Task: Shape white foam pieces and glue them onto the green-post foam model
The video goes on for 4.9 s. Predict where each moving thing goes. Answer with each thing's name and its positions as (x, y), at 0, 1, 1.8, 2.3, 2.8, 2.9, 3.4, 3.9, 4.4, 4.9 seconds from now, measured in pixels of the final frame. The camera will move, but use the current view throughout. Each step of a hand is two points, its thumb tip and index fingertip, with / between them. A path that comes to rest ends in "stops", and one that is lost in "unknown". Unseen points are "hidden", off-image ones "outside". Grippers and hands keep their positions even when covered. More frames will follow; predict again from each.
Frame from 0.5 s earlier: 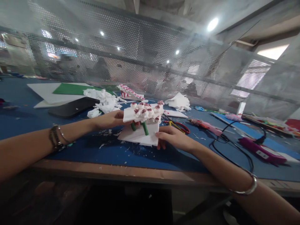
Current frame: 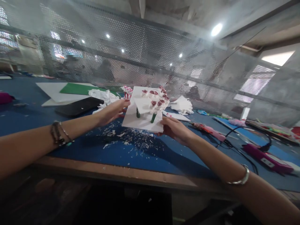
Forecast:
white foam model with green posts: (146, 109) (144, 104) (147, 103) (143, 100) (144, 99) (144, 99) (149, 106) (153, 113) (154, 115) (151, 110)
left hand: (132, 105)/(136, 105) (134, 109)/(137, 108) (133, 108)/(137, 108) (129, 105)/(132, 106) (130, 105)/(133, 107) (129, 105)/(132, 106) (132, 105)/(137, 110) (130, 111)/(133, 105) (120, 117)/(124, 115) (118, 110)/(116, 112)
right hand: (158, 123)/(156, 125) (157, 116)/(158, 112) (161, 110)/(158, 120) (168, 107)/(167, 112) (153, 122)/(152, 128) (166, 107)/(163, 113) (161, 113)/(162, 107) (160, 118)/(160, 115) (156, 123)/(156, 122) (183, 115)/(180, 118)

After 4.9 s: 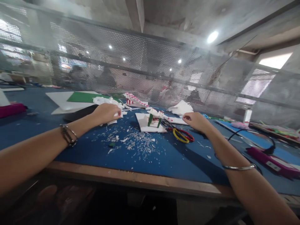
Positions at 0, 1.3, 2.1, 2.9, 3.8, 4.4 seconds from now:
thin white foam sheet: (117, 116) (145, 122) (149, 122) (147, 120) (149, 123) (156, 129)
left hand: (121, 116)/(119, 118) (142, 125)/(146, 115) (141, 120)/(140, 123) (137, 112)/(133, 115) (137, 115)/(136, 114) (139, 133)/(148, 132)
right hand: (183, 119)/(181, 122) (148, 126)/(151, 124) (161, 121)/(162, 122) (162, 121)/(160, 120) (164, 124)/(158, 118) (167, 128)/(167, 128)

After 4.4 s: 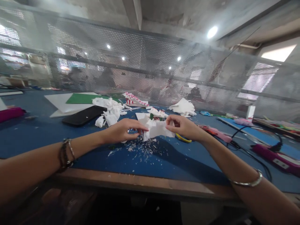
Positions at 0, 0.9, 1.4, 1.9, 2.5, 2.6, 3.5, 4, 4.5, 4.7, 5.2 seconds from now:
thin white foam sheet: (157, 129) (155, 140) (151, 137) (150, 137) (148, 137) (148, 137) (148, 137) (148, 133) (146, 140) (146, 139) (144, 142)
left hand: (139, 134)/(149, 133) (140, 150)/(140, 149) (141, 147)/(142, 140) (146, 149)/(142, 146) (146, 142)/(142, 143) (146, 142)/(144, 140) (145, 144)/(144, 146) (144, 140)/(145, 141) (144, 153)/(142, 154) (145, 150)/(140, 152) (144, 151)/(143, 146)
right hand: (169, 128)/(169, 128) (167, 131)/(161, 137) (158, 136)/(155, 128) (150, 147)/(148, 146) (151, 144)/(154, 145) (152, 144)/(154, 144) (150, 145)/(149, 146) (153, 139)/(150, 143) (151, 153)/(148, 153) (149, 150)/(149, 152) (151, 150)/(149, 150)

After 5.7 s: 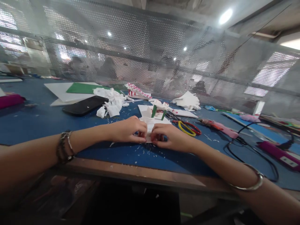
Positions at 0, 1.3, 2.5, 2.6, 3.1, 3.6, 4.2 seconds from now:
left hand: (146, 142)/(141, 142) (147, 140)/(142, 142) (140, 141)/(136, 147) (141, 141)/(136, 146) (152, 136)/(150, 139) (154, 123)/(150, 128) (153, 122)/(153, 125)
right hand: (155, 143)/(152, 144) (151, 142)/(150, 143) (154, 144)/(152, 143) (154, 144)/(152, 143) (155, 134)/(154, 136) (156, 126)/(153, 122) (158, 123)/(156, 120)

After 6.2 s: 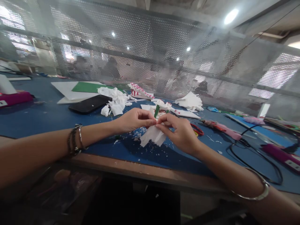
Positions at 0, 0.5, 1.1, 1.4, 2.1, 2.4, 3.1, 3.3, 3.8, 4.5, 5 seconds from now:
left hand: (156, 123)/(154, 127) (158, 125)/(156, 127) (156, 125)/(155, 125) (156, 123)/(156, 123) (158, 121)/(155, 121) (158, 120)/(156, 122) (159, 122)/(160, 122) (159, 120)/(159, 122) (157, 120)/(157, 123) (158, 122)/(158, 125) (158, 121)/(159, 124)
right hand: (158, 126)/(158, 126) (158, 124)/(160, 125) (159, 121)/(161, 123) (159, 122)/(159, 124) (158, 123)/(159, 124) (159, 121)/(160, 122) (159, 120)/(164, 122) (160, 121)/(161, 119) (159, 124)/(157, 121) (161, 124)/(159, 124) (159, 122)/(161, 123)

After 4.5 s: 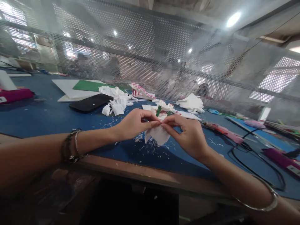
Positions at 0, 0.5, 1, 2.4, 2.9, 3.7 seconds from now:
thin white foam sheet: (157, 133) (158, 132) (160, 132) (161, 139) (159, 136) (162, 135)

